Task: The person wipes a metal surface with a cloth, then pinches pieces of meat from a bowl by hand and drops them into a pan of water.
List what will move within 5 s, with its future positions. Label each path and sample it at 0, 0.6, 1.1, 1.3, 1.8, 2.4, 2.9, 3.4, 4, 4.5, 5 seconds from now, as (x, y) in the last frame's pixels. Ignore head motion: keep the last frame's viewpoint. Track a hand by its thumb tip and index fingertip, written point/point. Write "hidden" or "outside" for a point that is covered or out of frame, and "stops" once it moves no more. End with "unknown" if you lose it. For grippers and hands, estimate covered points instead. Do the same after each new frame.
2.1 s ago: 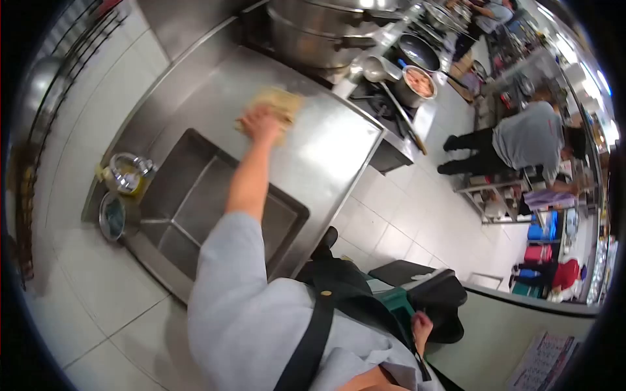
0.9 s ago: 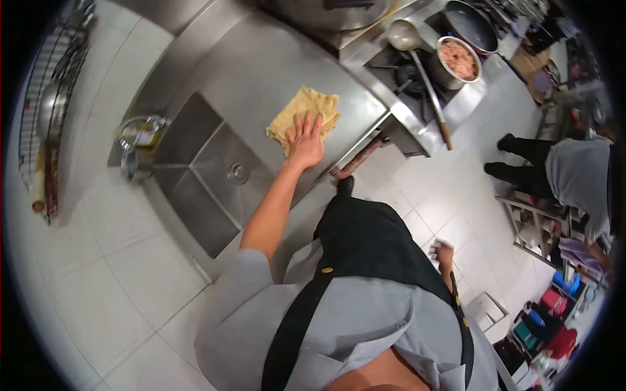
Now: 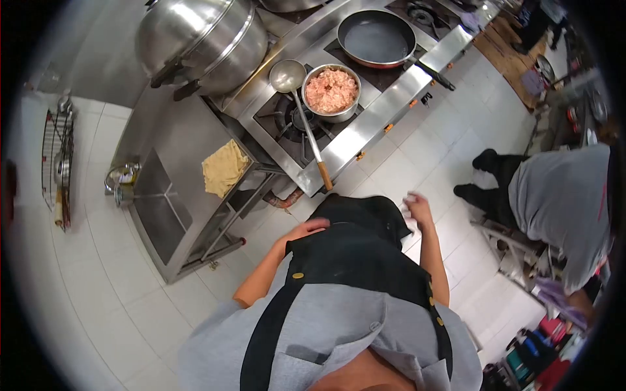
piece of raw meat: hidden hidden hidden hidden hidden (325, 67) (335, 71) (333, 73) (327, 66) (333, 51) (327, 58)
left hand: (320, 227)/(323, 217) (333, 140)/(334, 140) (324, 114)/(324, 114) (322, 113)/(324, 114) (324, 111)/(325, 114) (304, 98)/(305, 99) (332, 74)/(332, 72) (335, 74)/(333, 74) (322, 73)/(319, 62) (318, 78)/(313, 70) (322, 70)/(317, 56)
right hand: (404, 201)/(407, 193) (345, 84)/(340, 73) (327, 87)/(322, 76) (328, 97)/(327, 88) (332, 91)/(329, 86) (324, 68)/(321, 66) (335, 74)/(321, 56) (335, 73)/(327, 65) (329, 73)/(328, 65) (332, 57)/(330, 49) (332, 53)/(327, 49)

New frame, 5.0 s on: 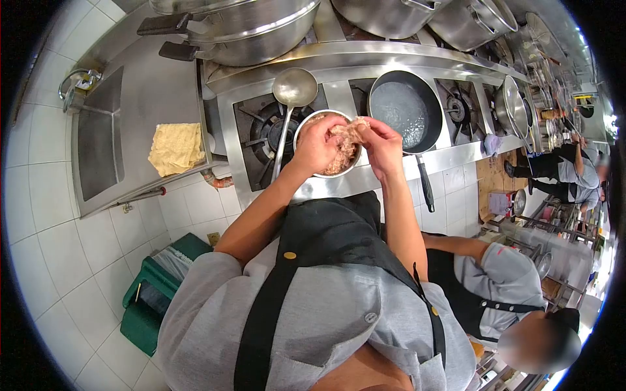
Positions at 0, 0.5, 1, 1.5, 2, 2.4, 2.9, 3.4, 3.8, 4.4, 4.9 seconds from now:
piece of raw meat: (352, 130) (352, 133) (350, 141) (352, 140) (360, 142) (357, 138) (356, 140) (400, 137) (362, 145) (357, 149) (371, 135)
left hand: (337, 138)/(344, 121) (350, 143)/(353, 125) (346, 134)/(350, 129) (338, 142)/(344, 133) (349, 143)/(352, 140) (352, 149)/(353, 139) (350, 145)/(348, 138) (325, 132)/(327, 127) (352, 153)/(359, 136) (338, 146)/(341, 138) (340, 152)/(345, 133)
right hand: (361, 130)/(359, 117) (357, 139)/(360, 123) (356, 147)/(357, 132) (356, 150)/(358, 133) (357, 145)/(364, 130) (358, 139)/(363, 127) (353, 146)/(355, 131) (386, 144)/(383, 125) (359, 152)/(363, 137) (365, 153)/(363, 140) (372, 138)/(373, 128)

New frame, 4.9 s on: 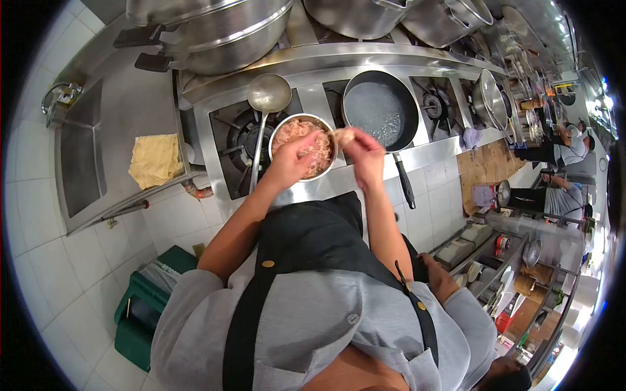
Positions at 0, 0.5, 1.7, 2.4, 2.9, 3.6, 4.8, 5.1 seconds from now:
piece of raw meat: (342, 136) (370, 115) stops
piece of raw meat: hidden hidden (328, 148) (318, 141) stops
left hand: (314, 154)/(318, 135) (262, 147)/(263, 136) (291, 150)/(296, 142) (312, 140)/(313, 134) (303, 140)/(308, 136) (316, 147)/(314, 132) (317, 145)/(314, 144) (303, 146)/(303, 141)
right hand: (345, 138)/(346, 129) (367, 119)/(366, 108) (327, 154)/(327, 144) (317, 150)/(317, 120) (316, 148)/(312, 142) (329, 149)/(329, 133) (328, 142)/(330, 137) (328, 144)/(327, 141)

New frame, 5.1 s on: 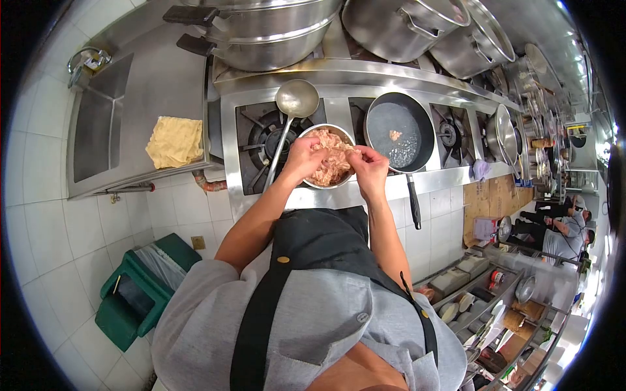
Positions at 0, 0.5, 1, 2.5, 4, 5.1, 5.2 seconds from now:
piece of raw meat: (341, 148) (321, 143) (331, 148) (353, 149) (353, 157) (341, 157) (341, 156)
left hand: (327, 152)/(327, 148) (318, 147)/(323, 143) (327, 153)/(336, 148) (344, 149)/(346, 148) (317, 142)/(325, 148) (333, 161)/(336, 155) (328, 159)/(334, 154)
right hand: (351, 153)/(350, 151) (344, 161)/(347, 147) (330, 160)/(333, 139) (371, 150)/(365, 142) (369, 130)/(366, 148) (346, 166)/(347, 154) (348, 165)/(349, 153)

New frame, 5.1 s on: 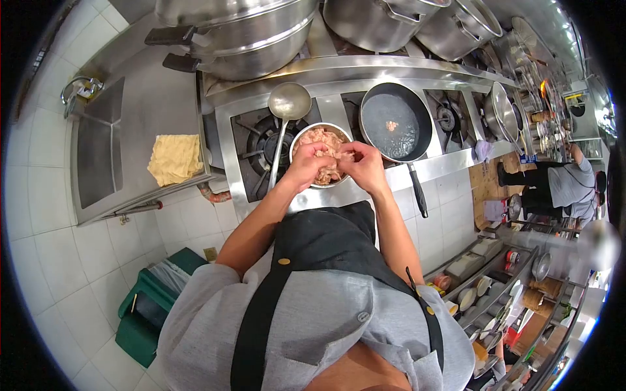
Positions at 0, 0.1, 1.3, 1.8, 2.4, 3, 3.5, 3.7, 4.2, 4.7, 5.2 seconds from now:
piece of raw meat: (337, 154) (337, 153) (350, 154) (349, 157) (338, 143) (326, 134) (335, 135) (338, 136) (348, 138) (340, 141) (348, 139)
left hand: (329, 160)/(332, 153) (325, 158)/(330, 152) (345, 165)/(343, 167) (349, 162)/(346, 167) (334, 153)/(327, 152) (322, 133)/(310, 135) (331, 147)/(331, 156) (331, 157)/(329, 159) (334, 146)/(340, 139) (336, 147)/(338, 155) (342, 145)/(348, 147)
right hand: (343, 163)/(343, 151) (345, 161)/(345, 149) (348, 168)/(351, 165) (345, 175)/(346, 168) (336, 157)/(338, 155) (323, 150)/(325, 133) (337, 155)/(341, 152) (341, 156)/(347, 155) (357, 139)/(352, 137) (346, 142)/(346, 146) (356, 141)/(356, 142)

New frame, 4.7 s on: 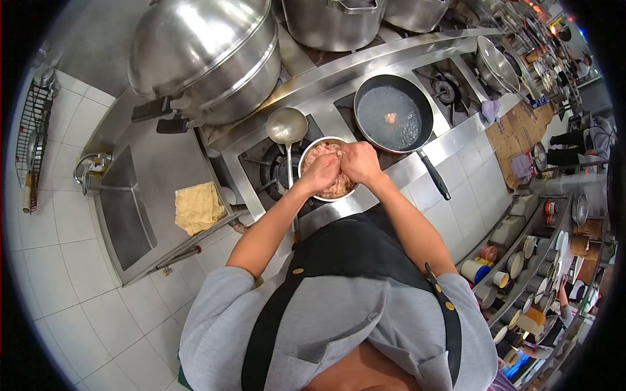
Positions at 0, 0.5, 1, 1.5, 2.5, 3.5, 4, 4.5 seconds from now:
piece of raw meat: (339, 153) (346, 149) (352, 164) (356, 157) (350, 158) (357, 149) (348, 137) (352, 149)
left hand: (337, 160)/(342, 167) (343, 156)/(350, 156) (355, 168)/(358, 177) (353, 159)/(354, 160) (348, 162)/(348, 173) (351, 154)/(350, 161) (344, 147)/(351, 142) (343, 160)/(349, 166)
right hand: (345, 153)/(347, 156) (354, 149)/(354, 150) (355, 159)/(354, 157) (356, 158)/(361, 157) (359, 158)/(358, 157) (367, 145)/(367, 150) (357, 141)/(357, 141) (356, 154)/(358, 152)

